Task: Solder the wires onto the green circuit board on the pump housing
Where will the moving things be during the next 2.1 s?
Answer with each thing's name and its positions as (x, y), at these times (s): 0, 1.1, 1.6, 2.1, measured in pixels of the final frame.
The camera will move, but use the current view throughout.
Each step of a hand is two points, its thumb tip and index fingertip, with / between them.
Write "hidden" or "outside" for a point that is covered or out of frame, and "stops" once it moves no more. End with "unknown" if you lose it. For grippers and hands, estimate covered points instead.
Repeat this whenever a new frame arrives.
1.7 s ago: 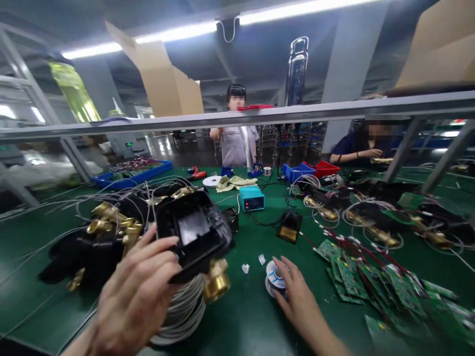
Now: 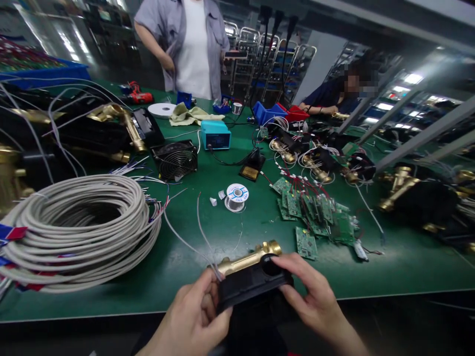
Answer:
black pump housing with brass fitting: (251, 279) (277, 272) (271, 270) (264, 268)
thin grey housing cable: (204, 237) (210, 252) (134, 248) (191, 281)
left hand: (232, 307)/(228, 298) (221, 250)/(222, 262) (85, 218)/(105, 210) (202, 258)/(201, 253)
right hand: (281, 279)/(270, 260) (293, 262)/(280, 255) unknown

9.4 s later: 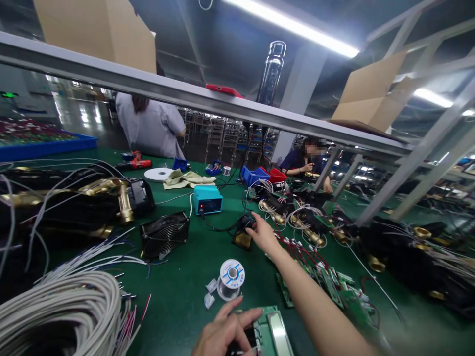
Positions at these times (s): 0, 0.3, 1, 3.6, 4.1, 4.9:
green circuit board with display: (273, 334) (273, 338) (273, 347) (270, 329) (272, 331) (275, 348)
blue-handled soldering iron: (249, 222) (249, 221) (356, 340) hidden hidden outside
right hand: (248, 228)/(249, 214) (246, 217)/(248, 217) (358, 330)/(348, 332) unknown

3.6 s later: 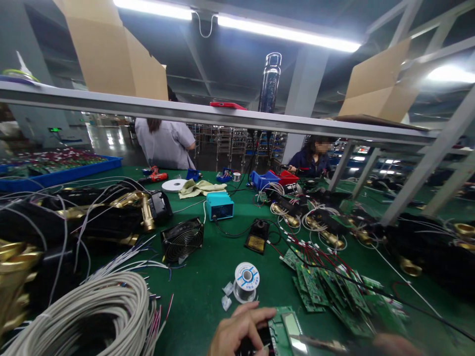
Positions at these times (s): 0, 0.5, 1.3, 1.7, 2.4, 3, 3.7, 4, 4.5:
green circuit board with display: (286, 332) (288, 334) (291, 349) stops
blue-handled soldering iron: hidden hidden outside outside outside outside (375, 352) (346, 336) (319, 341)
left hand: (265, 355)/outside outside (263, 345)/outside (265, 348)/outside stops

